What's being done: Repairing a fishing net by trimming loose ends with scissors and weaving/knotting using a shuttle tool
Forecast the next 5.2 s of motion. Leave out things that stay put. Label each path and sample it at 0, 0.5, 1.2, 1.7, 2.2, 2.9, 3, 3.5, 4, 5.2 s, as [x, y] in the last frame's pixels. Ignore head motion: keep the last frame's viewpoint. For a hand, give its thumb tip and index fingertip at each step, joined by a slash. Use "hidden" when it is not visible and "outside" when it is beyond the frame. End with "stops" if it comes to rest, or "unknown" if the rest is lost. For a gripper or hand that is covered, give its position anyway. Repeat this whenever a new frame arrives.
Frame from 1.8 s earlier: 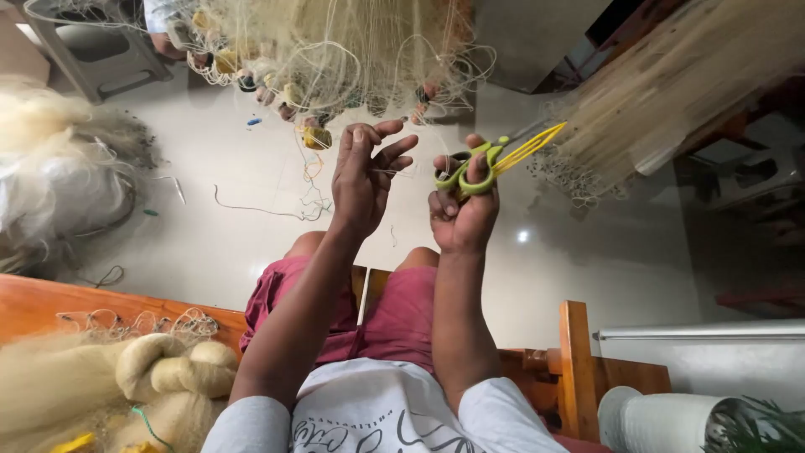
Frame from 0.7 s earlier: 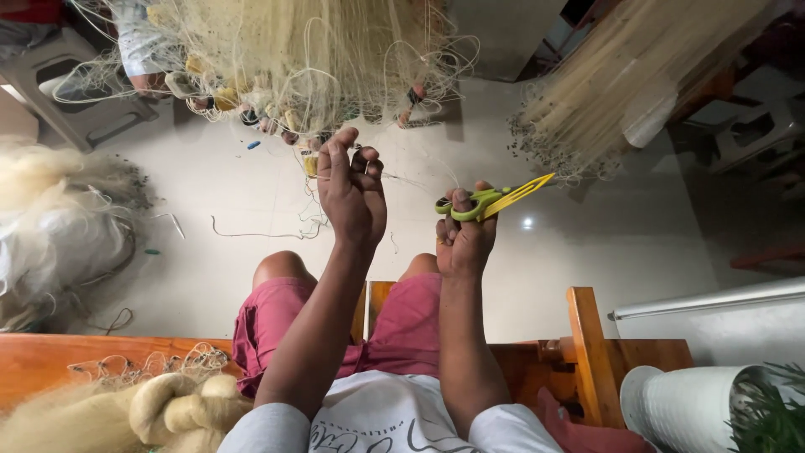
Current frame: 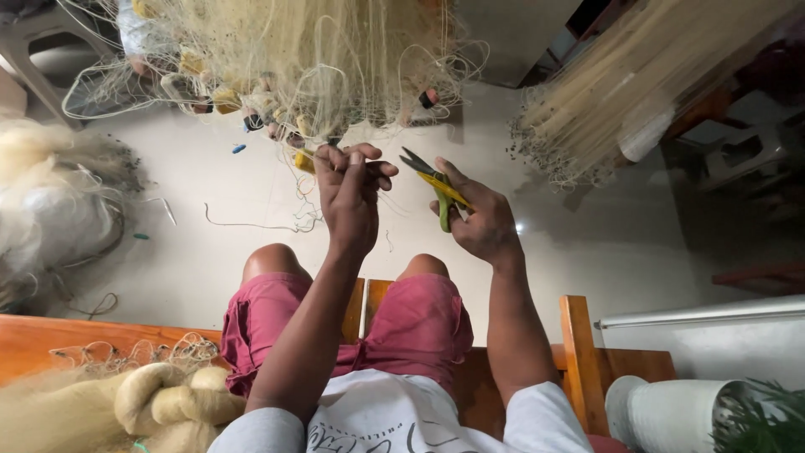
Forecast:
green-handled scissors: [436, 182] [439, 175] [416, 175] [426, 170] [417, 306] [375, 361] stops
yellow netting shuttle: [450, 193] [454, 187] [432, 185] [436, 181] [418, 301] [469, 198] [514, 133] [444, 62] [494, 61] [698, 121]
pale fishing net with floats and weights: [314, 69] [301, 74] [299, 73] [299, 75] [286, 66] [301, 76] [310, 74] [310, 71] [309, 66] [288, 78]
left hand: [356, 154]/[344, 162] [341, 156]/[351, 166] [360, 157]/[343, 162] [373, 159]/[354, 162] [324, 150]/[310, 151] [354, 156]/[332, 160] [366, 154]/[341, 159] [385, 152]/[344, 152] [355, 141]/[317, 155] [350, 160]/[317, 164]
right hand: [432, 204]/[440, 159] [435, 198]/[441, 153] [424, 198]/[417, 154] [435, 187]/[428, 147] [420, 312]/[411, 297] [466, 215]/[447, 219] [503, 158]/[473, 168] [445, 81]/[407, 102] [507, 46]/[468, 47] [759, 98]/[728, 74]

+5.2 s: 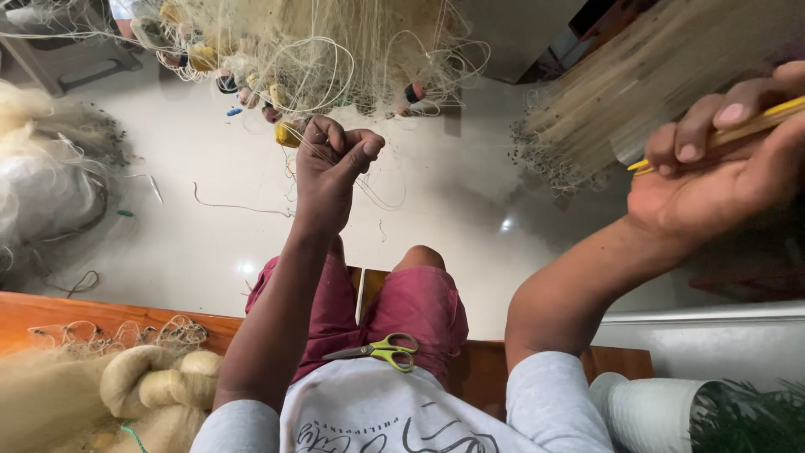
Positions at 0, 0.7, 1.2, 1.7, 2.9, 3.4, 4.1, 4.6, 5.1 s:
yellow netting shuttle: [742, 128] [413, 120] [437, 102] [405, 105] [405, 104] [416, 124] [419, 272] [429, 165] [414, 121]
pale fishing net with floats and weights: [314, 55] [317, 49] [332, 49] [329, 52] [313, 56] [313, 49] [335, 55] [342, 49] [331, 48]
left hand: [372, 146]/[337, 148] [385, 137]/[346, 139] [362, 136]/[353, 139] [370, 136]/[352, 142] [369, 132]/[349, 142] [366, 130]/[338, 132] [400, 140]/[372, 142] [394, 134]/[365, 140] [394, 131]/[367, 139]
right hand: outside/[775, 82] [391, 148]/[394, 126] [404, 118]/[401, 116] [388, 121]/[386, 125] [383, 130]/[383, 123] [419, 118]/[421, 124] [422, 301]/[400, 254] [438, 165]/[429, 162] [410, 135]/[413, 117]

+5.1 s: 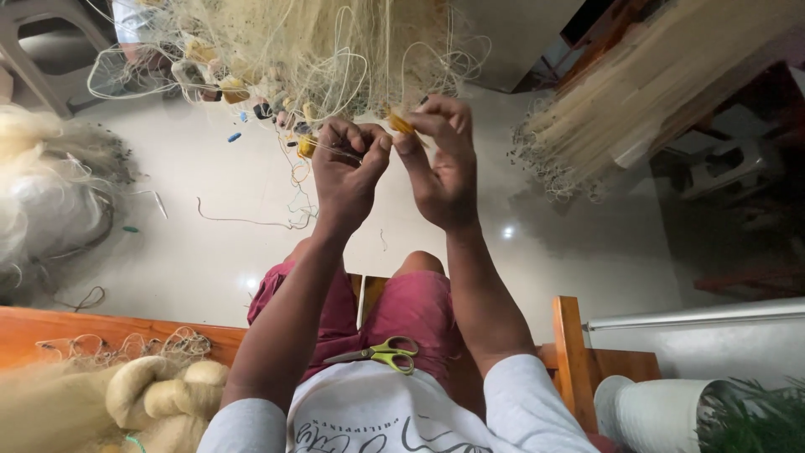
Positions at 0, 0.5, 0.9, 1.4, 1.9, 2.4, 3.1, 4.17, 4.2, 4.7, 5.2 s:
yellow netting shuttle: [404, 126] [452, 208] [428, 239] [438, 228] [426, 165] [378, 145] [363, 166] [514, 234] [496, 248] [405, 150] [376, 149]
pale fishing net with floats and weights: [324, 60] [321, 65] [325, 66] [326, 54] [318, 45] [301, 40] [294, 39] [317, 44] [317, 43] [312, 45] [307, 43]
left hand: [387, 136]/[361, 145] [372, 135]/[349, 145] [372, 143]/[346, 151] [371, 145]/[349, 156] [346, 178]/[330, 157] [307, 165]/[323, 155] [322, 191]/[357, 163] [373, 145]/[346, 160] [372, 143]/[345, 158] [312, 143]/[319, 149] [291, 145]/[322, 156]
right hand: [401, 139]/[403, 122] [435, 217]/[433, 202] [415, 237]/[406, 259] [423, 228]/[426, 251] [440, 166]/[427, 156] [383, 141]/[391, 141] [359, 174]/[358, 147] [483, 235]/[476, 225] [482, 240]/[483, 235] [417, 151]/[401, 139] [375, 148]/[379, 146]

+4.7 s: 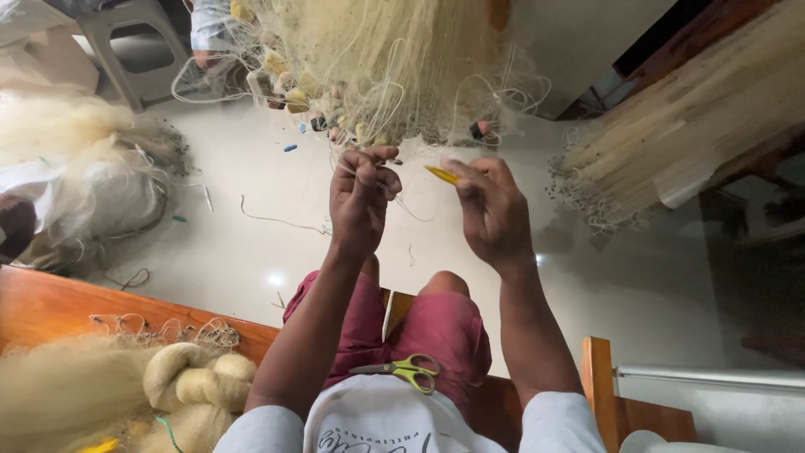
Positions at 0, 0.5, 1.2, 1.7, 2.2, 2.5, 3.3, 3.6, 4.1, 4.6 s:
yellow netting shuttle: [453, 179] [424, 175] [402, 194] [449, 240] [558, 245] [464, 157] [451, 116] [665, 240] [463, 262] [444, 170]
left hand: [364, 163]/[369, 169] [344, 164]/[371, 176] [340, 180]/[402, 183] [407, 189]/[390, 182] [401, 159]/[369, 165] [374, 163]/[361, 160] [426, 186]/[414, 185] [395, 181]/[380, 183] [423, 182]/[380, 179] [409, 173]/[378, 174]
right hand: [465, 181]/[449, 168] [424, 174]/[427, 172] [403, 193]/[404, 179] [434, 252]/[439, 258] [509, 233]/[512, 240] [478, 170]/[465, 182] [447, 122]/[451, 110] [662, 247]/[652, 221] [477, 280]/[436, 261] [446, 167]/[447, 166]

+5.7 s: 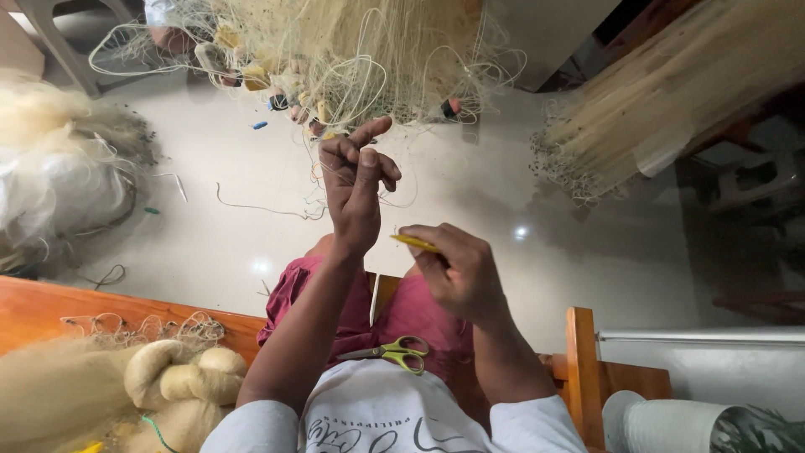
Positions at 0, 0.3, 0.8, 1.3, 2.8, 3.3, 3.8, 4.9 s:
yellow netting shuttle: [421, 244] [401, 265] [411, 284] [414, 294] [599, 125] [467, 268] [465, 171] [519, 175]
pale fishing net with floats and weights: [345, 65] [339, 65] [338, 65] [343, 63] [354, 54] [365, 63] [363, 79] [365, 68]
left hand: [366, 152]/[355, 158] [363, 153]/[350, 159] [377, 154]/[349, 161] [421, 178]/[370, 170] [418, 127]/[378, 129] [414, 137]/[378, 145] [410, 175]/[390, 182] [411, 147]/[395, 145]
right hand: [410, 246]/[400, 235] [393, 258]/[379, 247] [390, 274]/[375, 269] [398, 283]/[382, 267] [588, 153]/[562, 141] [443, 264]/[432, 256] [473, 173]/[428, 168] [496, 167]/[492, 167]

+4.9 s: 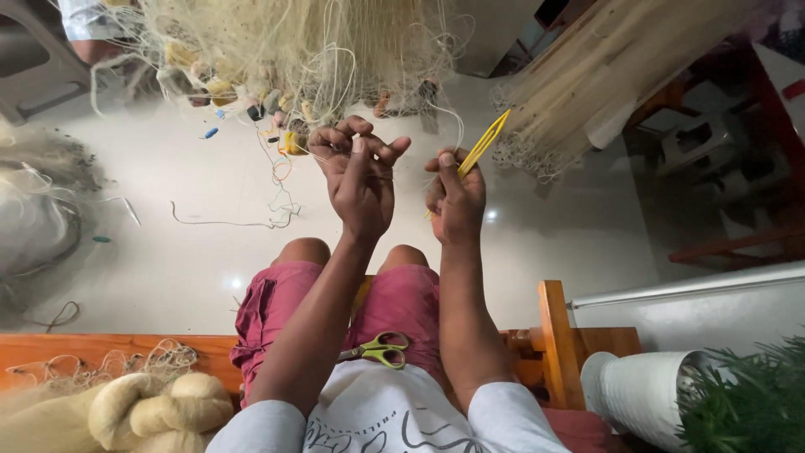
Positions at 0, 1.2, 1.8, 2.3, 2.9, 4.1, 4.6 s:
yellow netting shuttle: [470, 159] [406, 170] [657, 170] [595, 258] [419, 126] [410, 45] [391, 38]
pale fishing net with floats and weights: [299, 65] [290, 79] [285, 81] [287, 77] [295, 77] [267, 82] [274, 86]
left hand: [359, 141]/[342, 142] [363, 175]/[343, 173] [361, 168]/[341, 169] [355, 147]/[323, 162] [334, 151]/[320, 168] [318, 159]/[306, 167] [329, 167]/[311, 175]
right hand: [448, 153]/[445, 154] [402, 172]/[400, 139] [716, 193]/[701, 158] [580, 256]/[573, 241] [395, 136]/[385, 130] [366, 48]/[348, 50] [352, 29]/[370, 61]

